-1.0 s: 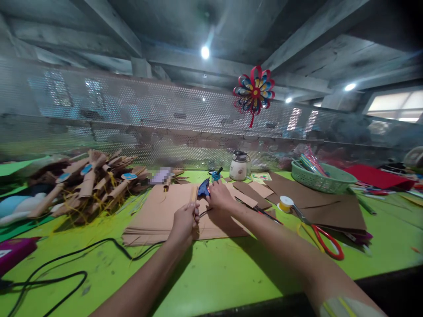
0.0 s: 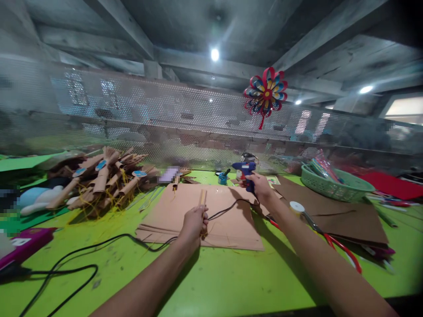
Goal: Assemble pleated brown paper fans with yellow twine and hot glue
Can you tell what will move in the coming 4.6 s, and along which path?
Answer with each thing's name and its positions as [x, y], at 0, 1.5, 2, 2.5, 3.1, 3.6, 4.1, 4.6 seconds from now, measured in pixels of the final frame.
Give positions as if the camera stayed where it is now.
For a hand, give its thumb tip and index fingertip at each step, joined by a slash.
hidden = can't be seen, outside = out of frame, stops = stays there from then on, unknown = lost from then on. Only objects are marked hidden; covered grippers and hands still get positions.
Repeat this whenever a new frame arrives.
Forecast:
blue hot glue gun: [247, 169] [250, 197] [249, 197] [249, 198] [250, 197] [247, 201] [250, 197] [248, 200]
folded brown paper fan: [202, 201] [218, 207] stops
left hand: [207, 206]/[207, 210] [222, 212]/[221, 224] [221, 214]/[221, 224] stops
right hand: [246, 176]/[242, 177] [255, 204]/[249, 212] [255, 205]/[251, 214] [255, 205]/[252, 217] [255, 205]/[253, 214] [254, 208]/[251, 218] [256, 206]/[252, 215] [254, 208]/[252, 220]

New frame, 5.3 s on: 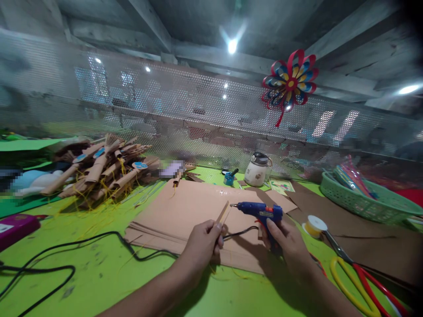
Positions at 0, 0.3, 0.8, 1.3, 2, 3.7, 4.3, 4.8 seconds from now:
blue hot glue gun: [263, 213] [261, 216] [260, 216] [263, 214] [260, 217] [209, 207] [209, 206] [209, 204]
left hand: [225, 222]/[224, 234] [222, 222]/[224, 233] [222, 222]/[224, 234] [224, 223]/[224, 235] [222, 222]/[224, 234] [225, 219]/[229, 225] unknown
right hand: [268, 222]/[263, 233] [266, 225]/[261, 236] [264, 224]/[258, 234] [266, 222]/[263, 233] [262, 228]/[261, 239] [152, 161]/[162, 164] [141, 177]/[140, 180] [242, 150]/[238, 150]

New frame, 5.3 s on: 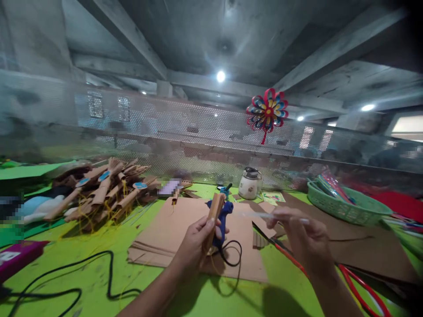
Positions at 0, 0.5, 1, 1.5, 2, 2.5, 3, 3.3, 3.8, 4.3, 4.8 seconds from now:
folded brown paper fan: [214, 214] [221, 215] [223, 218] [229, 220] [235, 225] [242, 230] [243, 231] [244, 231] [245, 233] [241, 230] [248, 239]
translucent glue stick: [272, 217] [271, 220] [276, 226] [276, 221] [274, 224] [274, 224] [276, 226] [277, 226] [274, 226] [276, 230] [273, 228]
left hand: [216, 219]/[221, 226] [221, 224]/[225, 232] [223, 227]/[228, 235] [227, 231]/[232, 239] [229, 238]/[233, 246] [230, 243]/[235, 252] [230, 246]/[231, 256] [230, 248]/[234, 255] [229, 249]/[233, 258] [225, 247]/[235, 245] [230, 253]/[241, 246]
right hand: [288, 217]/[277, 213] [281, 226]/[275, 219] [267, 227]/[261, 222] [267, 219]/[263, 220] [261, 220]/[258, 227] [257, 219]/[254, 220] [256, 223]/[253, 223] [257, 220]/[255, 231] [259, 218]/[257, 230] [262, 230]/[261, 216] [280, 235]/[277, 231]

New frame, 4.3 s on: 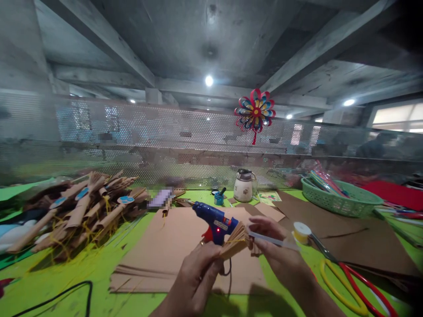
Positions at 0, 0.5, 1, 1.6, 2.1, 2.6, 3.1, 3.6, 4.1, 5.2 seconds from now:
blue hot glue gun: [216, 223] [217, 226] [215, 226] [225, 228] [225, 228] [223, 228] [219, 226] [220, 228] [213, 220] [241, 215]
folded brown paper fan: [234, 243] [241, 253] [242, 255] [246, 255] [243, 253] [246, 255] [243, 252] [244, 253] [227, 236] [179, 221]
translucent glue stick: [271, 240] [267, 238] [262, 240] [266, 240] [265, 239] [266, 239] [257, 235] hidden hidden [280, 218]
left hand: [217, 265]/[228, 261] [222, 274]/[233, 263] [226, 276]/[238, 267] [229, 275]/[242, 266] [229, 275]/[239, 266] [229, 275]/[239, 272] [223, 275]/[235, 269] [223, 276]/[232, 276] [219, 254]/[225, 260] [183, 227]/[182, 232]
right hand: [256, 241]/[254, 224] [276, 244]/[272, 240] [267, 244]/[260, 249] [271, 244]/[263, 244] [272, 245]/[266, 248] [269, 242]/[264, 242] [255, 238]/[252, 249] [255, 236]/[254, 250] [257, 252]/[253, 268] [241, 213]/[234, 221]

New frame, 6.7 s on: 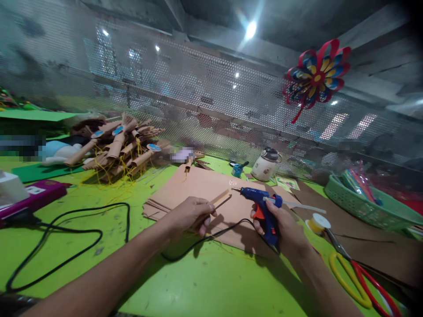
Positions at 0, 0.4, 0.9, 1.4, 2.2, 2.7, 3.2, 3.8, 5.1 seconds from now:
blue hot glue gun: [264, 203] [260, 208] [258, 209] [261, 207] [257, 211] [261, 208] [259, 212] [258, 215] [276, 208]
folded brown paper fan: [219, 202] [217, 202] [218, 200] [217, 200] [217, 201] [217, 202] [216, 199] [212, 208] [215, 211]
translucent glue stick: [305, 207] [300, 208] [298, 209] [302, 209] [300, 213] [304, 213] [307, 217] [306, 218] [344, 233]
right hand: [266, 201]/[255, 209] [262, 206]/[251, 216] [259, 206]/[249, 217] [262, 204]/[252, 214] [256, 209]/[247, 221] [261, 206]/[252, 217] [260, 210]/[249, 224] [258, 216]/[245, 227] [272, 212]/[261, 218]

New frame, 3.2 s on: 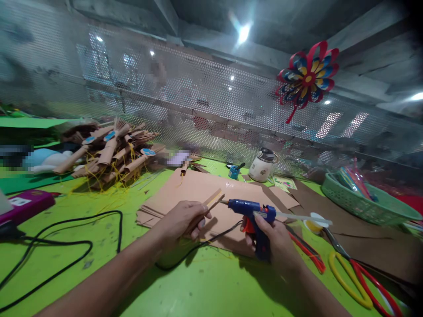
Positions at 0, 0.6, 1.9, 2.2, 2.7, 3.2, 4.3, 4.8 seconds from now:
blue hot glue gun: [256, 215] [255, 218] [272, 211] [264, 221] [255, 223] [259, 218] [261, 213] [271, 208]
folded brown paper fan: [211, 203] [208, 213] [210, 216] [210, 216] [216, 205] [216, 205] [215, 207] [214, 208]
translucent glue stick: [303, 218] [302, 220] [340, 234] [339, 243] [318, 234] [316, 226] [315, 221] [329, 222]
left hand: [210, 208]/[211, 219] [209, 210]/[213, 220] [208, 213]/[213, 225] [210, 214]/[214, 225] [216, 211]/[212, 223] [215, 215]/[215, 224] [217, 216]/[214, 229] [212, 216]/[218, 221]
right hand: [256, 213]/[246, 228] [254, 219]/[242, 231] [269, 215]/[258, 221] [261, 224]/[253, 229] [250, 229]/[244, 238] [255, 221]/[246, 234] [259, 215]/[250, 229] [269, 211]/[257, 220]

